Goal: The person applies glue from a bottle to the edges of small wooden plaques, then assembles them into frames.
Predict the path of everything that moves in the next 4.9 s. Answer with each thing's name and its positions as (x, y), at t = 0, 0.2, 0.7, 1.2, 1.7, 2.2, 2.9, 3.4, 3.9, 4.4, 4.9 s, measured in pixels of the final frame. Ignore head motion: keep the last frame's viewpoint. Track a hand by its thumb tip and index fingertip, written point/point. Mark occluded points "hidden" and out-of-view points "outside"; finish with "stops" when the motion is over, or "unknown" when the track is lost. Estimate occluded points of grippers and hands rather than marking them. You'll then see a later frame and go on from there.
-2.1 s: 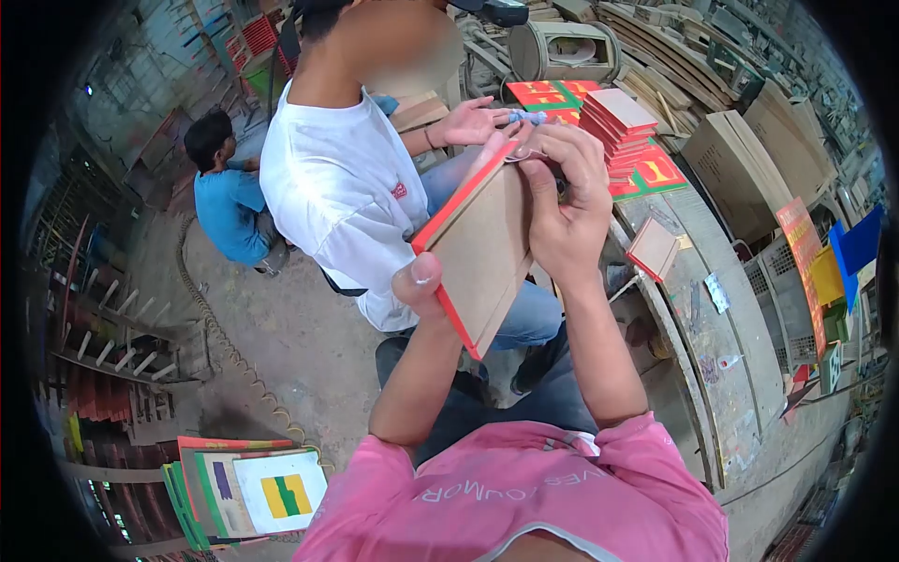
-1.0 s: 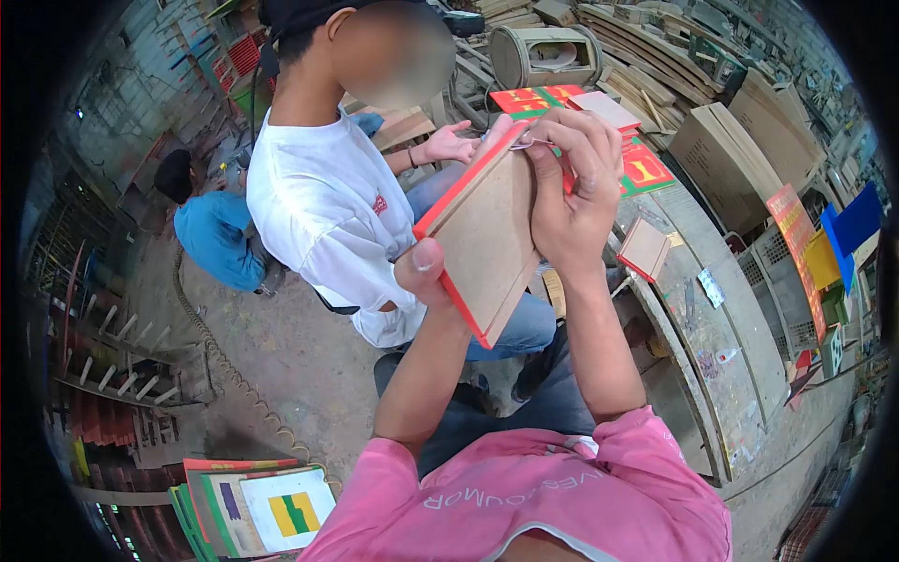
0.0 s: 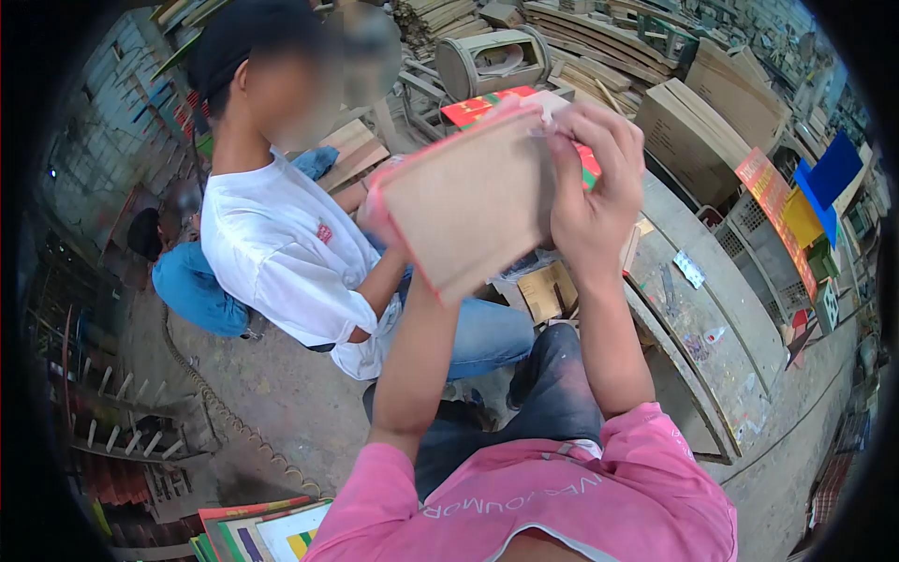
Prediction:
red-edged wooden plaque: (468, 201) (499, 285) (537, 337) (553, 357) hidden hidden hidden hidden hidden hidden (521, 383)
folded piece of sandpaper: (545, 129) (595, 229) (640, 264) (655, 269) (644, 277) (628, 286) (635, 281) (655, 274) (649, 289) (621, 298) (635, 292)
left hand: (395, 146)/(521, 113) (398, 304)/(552, 160) (584, 296)/(580, 210) (557, 327)/(593, 224) unknown
right hand: (561, 138)/(562, 121) (604, 222)/(605, 216) (631, 272)/(629, 262) (620, 288)/(627, 273) (622, 294)/(626, 279) (624, 295)/(617, 286) (623, 291)/(623, 288) (624, 298)/(631, 281) (618, 321)/(616, 299) (590, 337)/(581, 316) (617, 316)/(613, 306)

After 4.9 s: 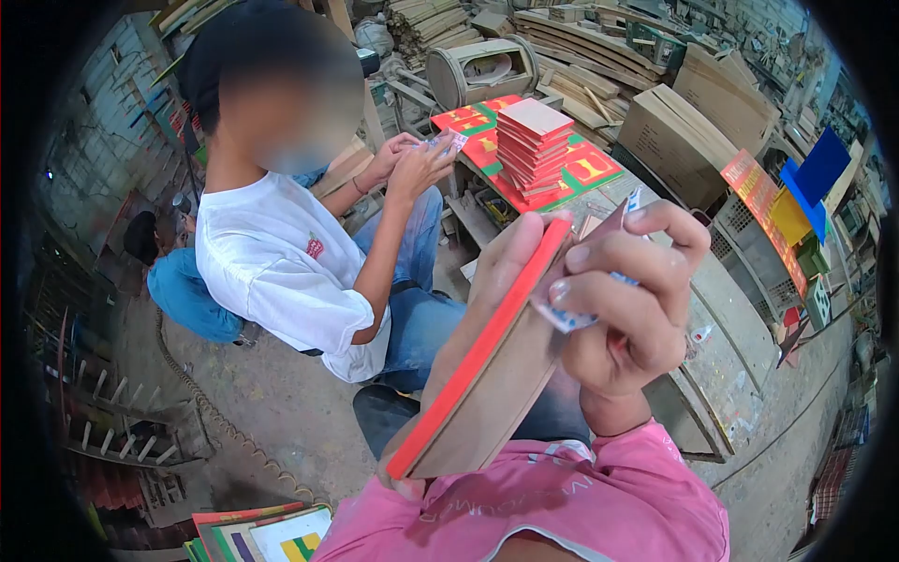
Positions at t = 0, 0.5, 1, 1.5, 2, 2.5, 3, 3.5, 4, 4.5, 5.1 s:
red-edged wooden plaque: (485, 362) (482, 362) (471, 357) (417, 278) (397, 243) (442, 328) (471, 353) (484, 357) (490, 349) (486, 336) (483, 347)
folded piece of sandpaper: (587, 273) (581, 271) (674, 273) (630, 280) (557, 253) (536, 300) (546, 325) (549, 337) (559, 314) (552, 307) (543, 306)
left hand: (509, 303)/(528, 227) (504, 305)/(519, 237) (441, 313)/(506, 204) (303, 244)/(445, 162) (292, 219)/(419, 147) (487, 289)/(488, 200) (478, 260)/(522, 200) (524, 296)/(511, 212) (501, 344)/(510, 214) (425, 409)/(498, 209) (490, 259)/(504, 204)
right hand: (573, 297)/(564, 285) (558, 303)/(550, 284) (641, 324)/(688, 220) (570, 293)/(612, 269) (534, 265)/(544, 236) (526, 302)/(519, 263) (530, 321)/(523, 286) (523, 326)/(518, 298) (522, 312)/(527, 285) (512, 311)/(522, 283) (522, 310)/(520, 280)

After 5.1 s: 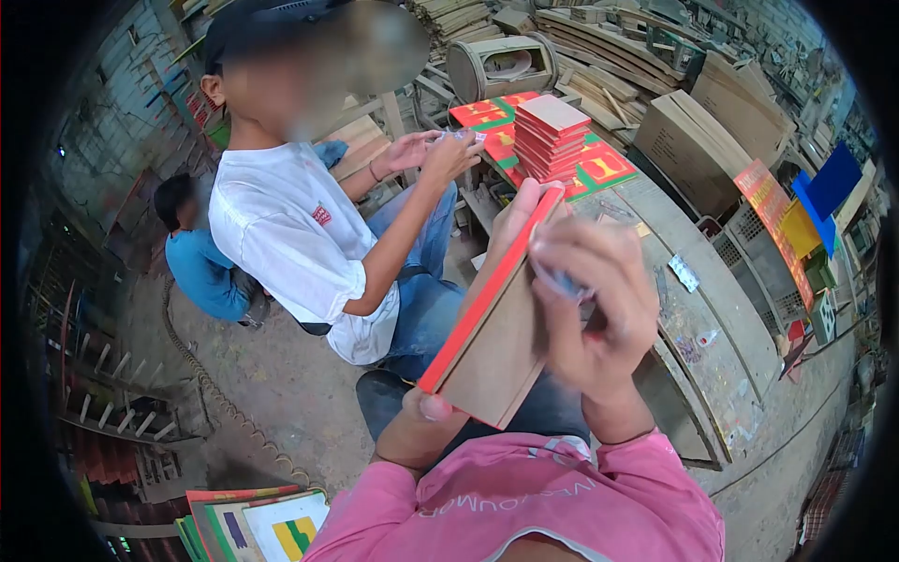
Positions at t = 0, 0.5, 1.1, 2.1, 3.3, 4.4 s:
folded piece of sandpaper: (559, 282) (560, 302) (582, 282) (572, 298) (574, 314) (596, 272)
left hand: (509, 236)/(525, 187) (507, 236)/(539, 180) (545, 251)/(528, 182) (540, 258)/(539, 189) (525, 229)/(554, 180) (555, 282)/(520, 185)
right hand: (539, 286)/(539, 255) (559, 291)/(547, 257) (564, 285)/(557, 250) (559, 288)/(557, 255) (565, 297)/(556, 268) (574, 281)/(573, 245)

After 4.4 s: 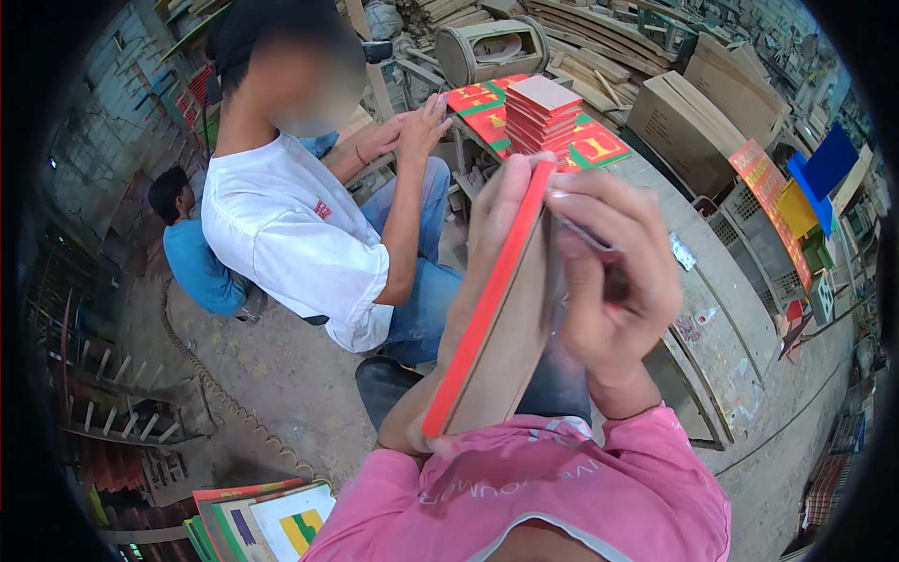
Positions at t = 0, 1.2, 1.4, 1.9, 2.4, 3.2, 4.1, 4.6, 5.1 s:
red-edged wooden plaque: (501, 309) (506, 320) (512, 318) (528, 320) (536, 325) (531, 333) (523, 324) (514, 320) (510, 317)
folded piece of sandpaper: (590, 240) (572, 295) (583, 272) (593, 304) (598, 323) (619, 303) (609, 296) (576, 340) (586, 273)
left hand: (549, 252)/(510, 156) (524, 215)/(515, 164) (533, 239)/(512, 160) (568, 284)/(534, 168) (560, 342)/(528, 181) (571, 302)/(541, 190) (560, 279)/(530, 179) (545, 279)/(516, 168) (528, 247)/(507, 163)
right hand: (568, 251)/(565, 212) (566, 282)/(549, 245) (566, 276)/(554, 240) (571, 291)/(555, 263) (575, 294)/(567, 264) (571, 301)/(556, 275) (568, 278)/(553, 246) (561, 289)/(545, 266) (544, 290)/(529, 265)

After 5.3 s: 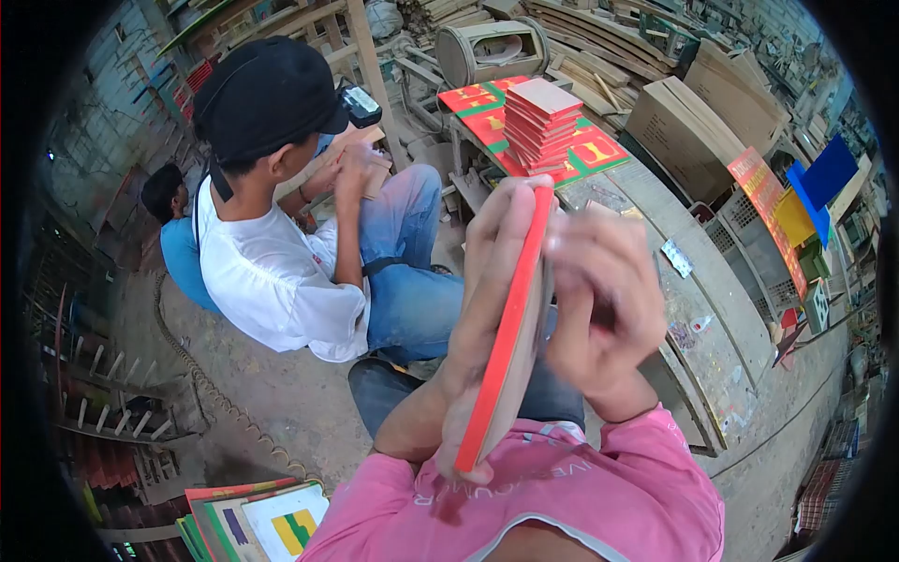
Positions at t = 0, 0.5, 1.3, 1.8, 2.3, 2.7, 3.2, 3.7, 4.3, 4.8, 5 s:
red-edged wooden plaque: (513, 330) (504, 334) (499, 335) (507, 355) (511, 359) (500, 354) (508, 376) (500, 355) (519, 369) (547, 370) (554, 377)
folded piece of sandpaper: (596, 295) (564, 328) (681, 337) (609, 398) (667, 307) (690, 258) (693, 265) (686, 279) (591, 344) (598, 363) (615, 339)
left hand: (528, 247)/(506, 169) (538, 256)/(518, 181) (501, 290)/(558, 215) (528, 256)/(559, 218) (510, 240)/(566, 217) (385, 284)/(569, 233) (353, 282)/(590, 248) (458, 275)/(548, 218) (494, 242)/(563, 230) (578, 329)/(555, 227) (586, 323)/(565, 229)
right hand: (548, 308)/(537, 281) (557, 303)/(538, 274) (600, 293)/(633, 258) (567, 345)/(553, 301) (594, 290)/(622, 214) (695, 279)/(684, 214) (665, 290)/(677, 230) (648, 281)/(662, 248) (578, 336)/(571, 297) (567, 346)/(570, 320) (574, 334)/(580, 306)

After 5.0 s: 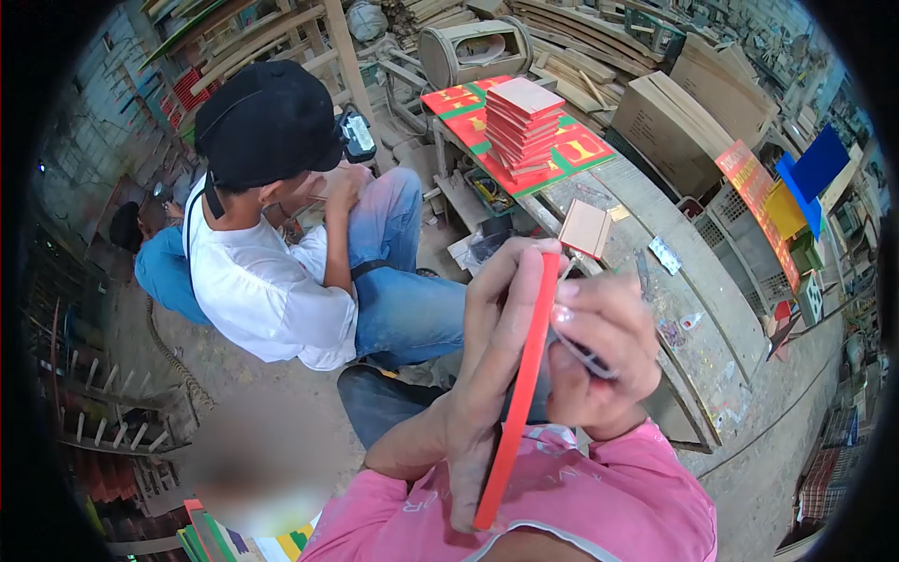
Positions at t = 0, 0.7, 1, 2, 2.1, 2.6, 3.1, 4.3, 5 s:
red-edged wooden plaque: (523, 393) (529, 396) (528, 404) (501, 387) (499, 384) (495, 378) (542, 308) (495, 339) (469, 362)
folded piece of sandpaper: (584, 355) (597, 371) (602, 364) (668, 205) (689, 211) (654, 218) (664, 301) (615, 314) (556, 326)
left hand: (556, 337)/(530, 240) (476, 271)/(534, 258) (488, 285)/(535, 264) (504, 264)/(564, 279) (497, 263)/(562, 275) (474, 270)/(563, 269) (479, 294)/(488, 258) (453, 378)/(500, 244) (518, 395)/(492, 246)
right hand: (542, 349)/(544, 323) (537, 365)/(549, 353) (540, 343)/(553, 323) (559, 291)/(659, 129) (576, 278)/(676, 138) (576, 294)/(639, 148) (590, 330)/(663, 246) (563, 343)/(596, 271) (549, 333)/(560, 313)

